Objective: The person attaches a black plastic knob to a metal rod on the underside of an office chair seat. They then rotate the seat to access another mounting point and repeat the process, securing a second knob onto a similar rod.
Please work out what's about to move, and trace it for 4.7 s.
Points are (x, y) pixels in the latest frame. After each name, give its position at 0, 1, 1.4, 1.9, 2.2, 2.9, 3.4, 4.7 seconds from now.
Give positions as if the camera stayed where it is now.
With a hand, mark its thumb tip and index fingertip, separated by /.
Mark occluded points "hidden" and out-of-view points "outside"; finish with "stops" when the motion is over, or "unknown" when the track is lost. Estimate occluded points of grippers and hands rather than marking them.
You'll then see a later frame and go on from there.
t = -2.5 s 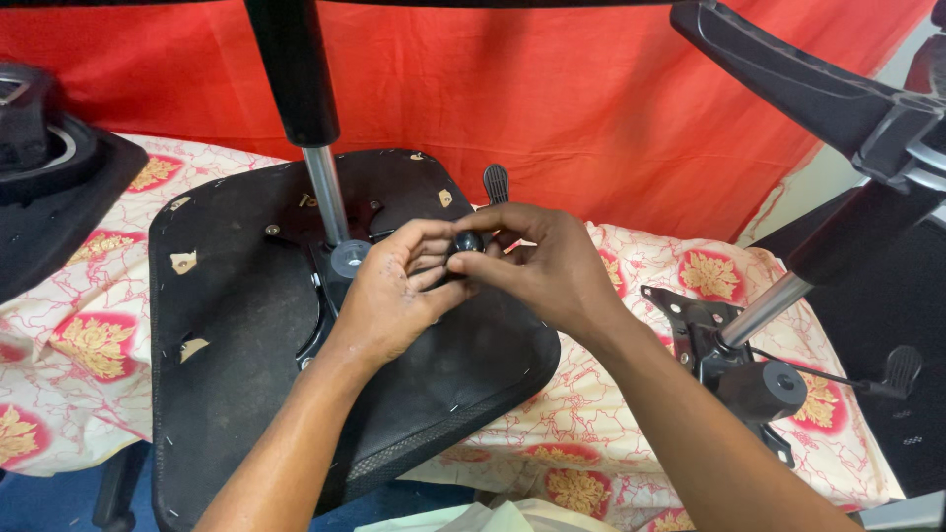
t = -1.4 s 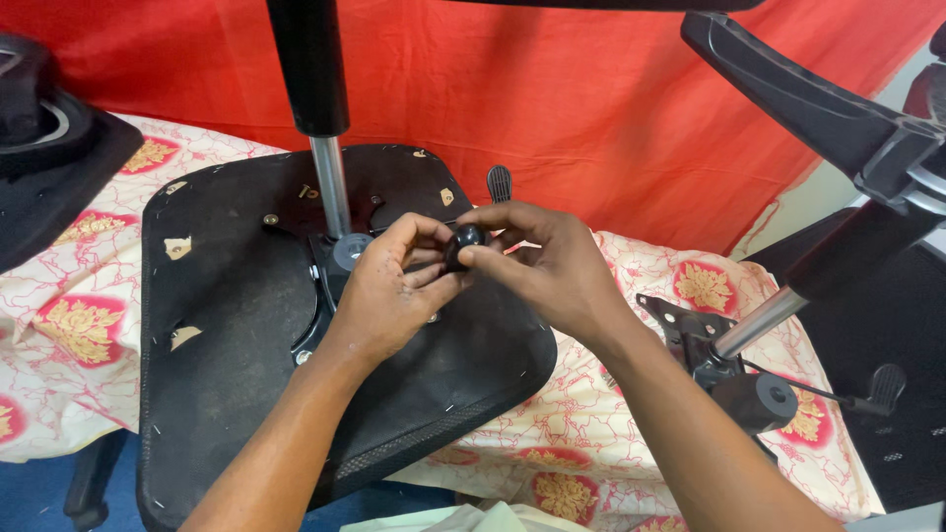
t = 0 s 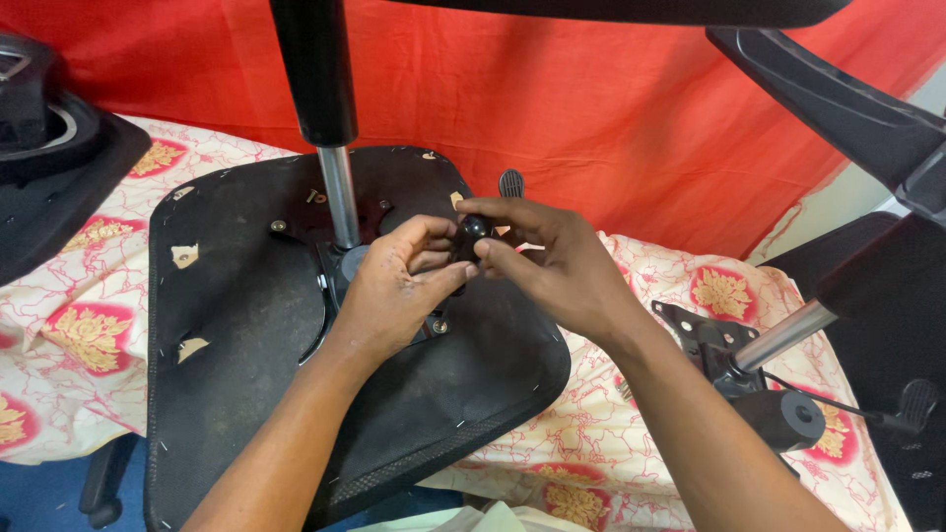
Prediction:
left hand: (472, 269)/(469, 238) (476, 280)/(475, 239) (470, 277)/(479, 249) (466, 282)/(469, 244) (474, 288)/(468, 240) (467, 286)/(485, 245) (474, 284)/(481, 251) (479, 277)/(479, 243)
right hand: (481, 249)/(465, 210) (470, 254)/(462, 218) (471, 257)/(455, 211) (456, 262)/(469, 225) (464, 250)/(470, 211) (460, 267)/(484, 235) (466, 266)/(485, 232) (471, 262)/(472, 229)

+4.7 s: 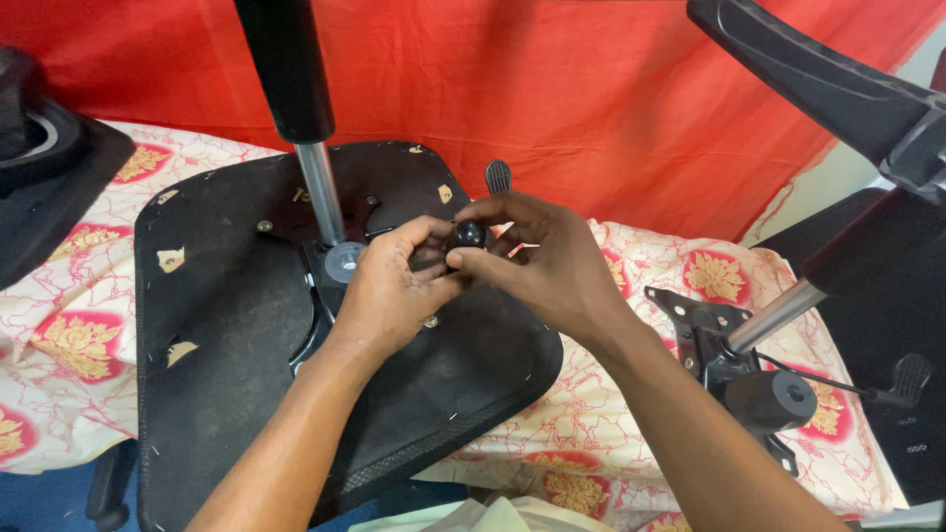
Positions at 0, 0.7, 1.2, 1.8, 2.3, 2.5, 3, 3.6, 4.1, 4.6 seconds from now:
left hand: (470, 274)/(469, 240) (469, 275)/(472, 242) (466, 281)/(463, 240) (469, 283)/(449, 238) (453, 265)/(446, 232) (454, 274)/(442, 240) (466, 275)/(453, 236) (468, 288)/(465, 246) (473, 288)/(452, 241) (467, 279)/(448, 240)
right hand: (459, 260)/(460, 226) (462, 246)/(449, 216) (463, 245)/(447, 204) (461, 244)/(455, 209) (465, 240)/(461, 208) (451, 250)/(473, 224) (453, 248)/(463, 219) (449, 254)/(476, 227) (454, 250)/(467, 223) (475, 246)/(459, 207)

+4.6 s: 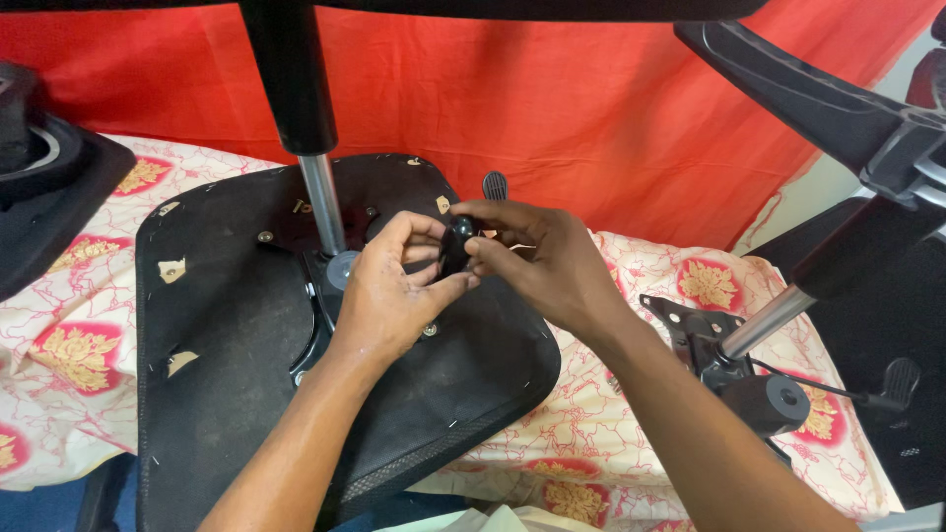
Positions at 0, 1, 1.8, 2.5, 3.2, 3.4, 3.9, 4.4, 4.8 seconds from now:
left hand: (465, 282)/(447, 244) (456, 272)/(457, 238) (464, 284)/(459, 249) (460, 275)/(460, 247) (457, 275)/(457, 244) (474, 297)/(457, 238) (471, 288)/(449, 244) (466, 280)/(464, 235) (462, 273)/(450, 233)
right hand: (474, 249)/(457, 211) (465, 259)/(449, 212) (447, 257)/(464, 232) (451, 254)/(483, 229) (466, 253)/(455, 206) (457, 250)/(465, 220) (458, 258)/(468, 228) (465, 250)/(458, 214) (450, 272)/(443, 207)

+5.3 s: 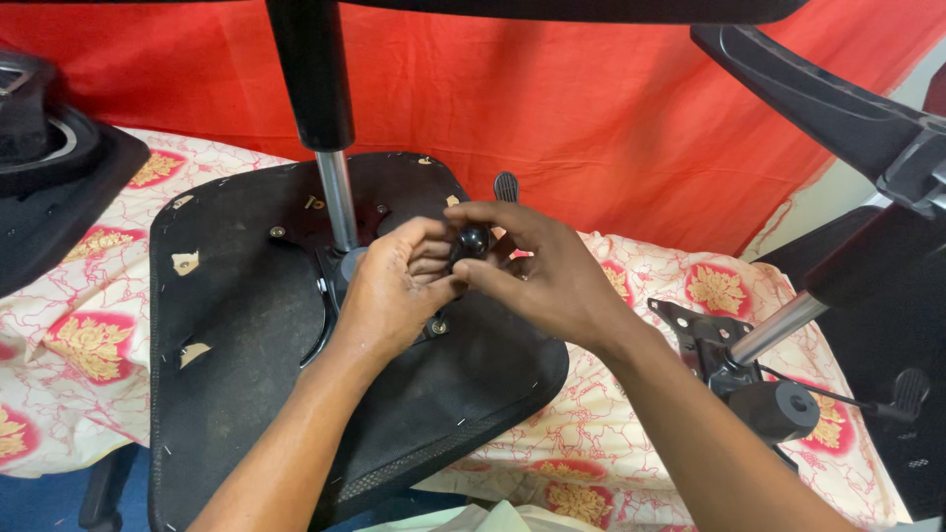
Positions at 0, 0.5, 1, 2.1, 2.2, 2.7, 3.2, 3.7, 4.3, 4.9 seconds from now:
black-handled screwdriver: (469, 247) (474, 249) (467, 246) (463, 245) (463, 246) (464, 248) (464, 243) (466, 242) (469, 258) (476, 266)
right hand: (466, 271)/(455, 219) (456, 261)/(489, 236) (450, 261)/(483, 228) (453, 256)/(463, 226) (449, 258)/(460, 228) (451, 254)/(464, 228) (458, 247)/(462, 213) (458, 250)/(463, 218) (456, 266)/(470, 229) (476, 269)/(495, 244)

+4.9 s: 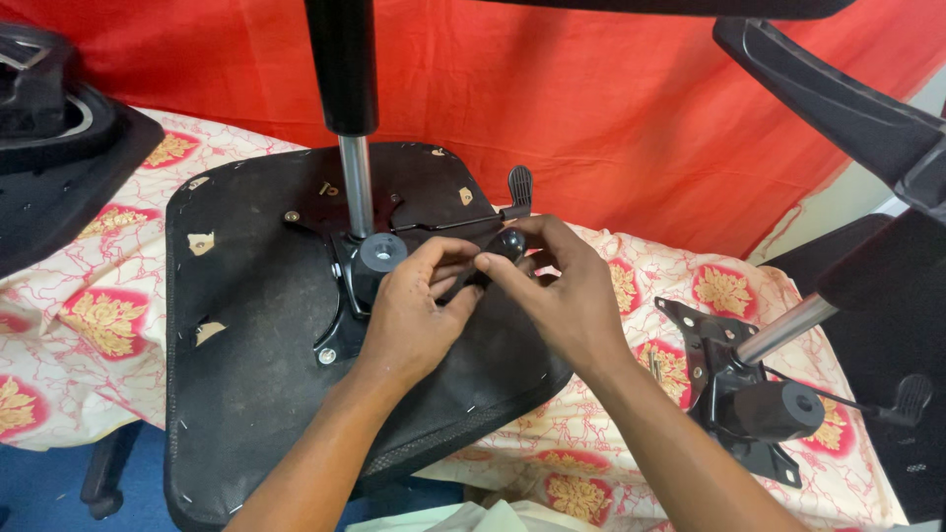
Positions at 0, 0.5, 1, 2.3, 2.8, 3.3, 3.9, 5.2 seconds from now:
black-handled screwdriver: (485, 262) (507, 247) (487, 245) (470, 225) (495, 222) (486, 218) (465, 248) (469, 244)
black office chair seat with base: (367, 296) (367, 296) (367, 296) (367, 296) (367, 296) (366, 305) (345, 298) (365, 302)
left hand: (480, 288)/(476, 253) (369, 281)/(369, 272) (291, 245)/(282, 234) (328, 180)/(291, 176) (255, 233)/(261, 221) (198, 297)/(225, 310) (163, 352)/(95, 406) (186, 325)/(155, 379)
right hand: (485, 264)/(505, 240) (515, 234)/(525, 221) (491, 241)/(499, 213) (474, 228)/(473, 198) (491, 189)/(492, 193) (453, 229)/(467, 217) (439, 272)/(455, 205) (440, 251)/(461, 239)

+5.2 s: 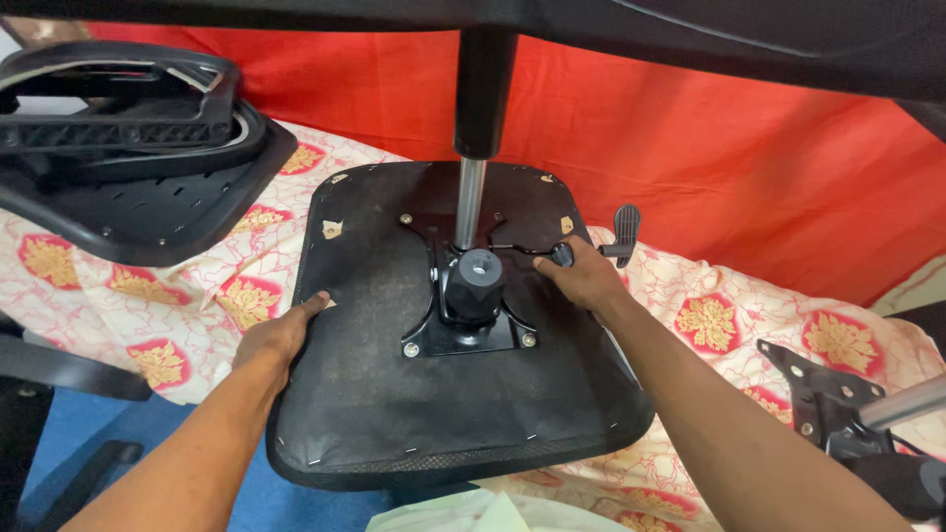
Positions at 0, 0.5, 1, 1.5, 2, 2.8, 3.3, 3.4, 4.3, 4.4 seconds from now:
black-handled screwdriver: (565, 262) (570, 284) (561, 333) (545, 344) (565, 320) (613, 253) (625, 256) (628, 252) (649, 304) (648, 313)
black office chair seat with base: (463, 303) (451, 300) (434, 291) (428, 288) (425, 293) (445, 321) (443, 314) (443, 311) (425, 296) (422, 292)
left hand: (325, 298)/(295, 339) (324, 264)/(301, 298) (344, 239)/(318, 263) (365, 220)/(345, 242) (330, 247)/(300, 247) (302, 334)/(255, 375) (289, 336)/(256, 389) (287, 337)/(256, 390) (294, 258)/(267, 296) (297, 251)/(268, 285)
right hand: (537, 264)/(557, 256) (539, 282)/(556, 289) (526, 300)/(543, 311) (511, 310)/(531, 322) (517, 264)/(534, 267) (560, 241)/(583, 245) (571, 232)/(599, 246) (573, 230)/(603, 247) (596, 270)/(629, 284) (597, 277)/(627, 296)

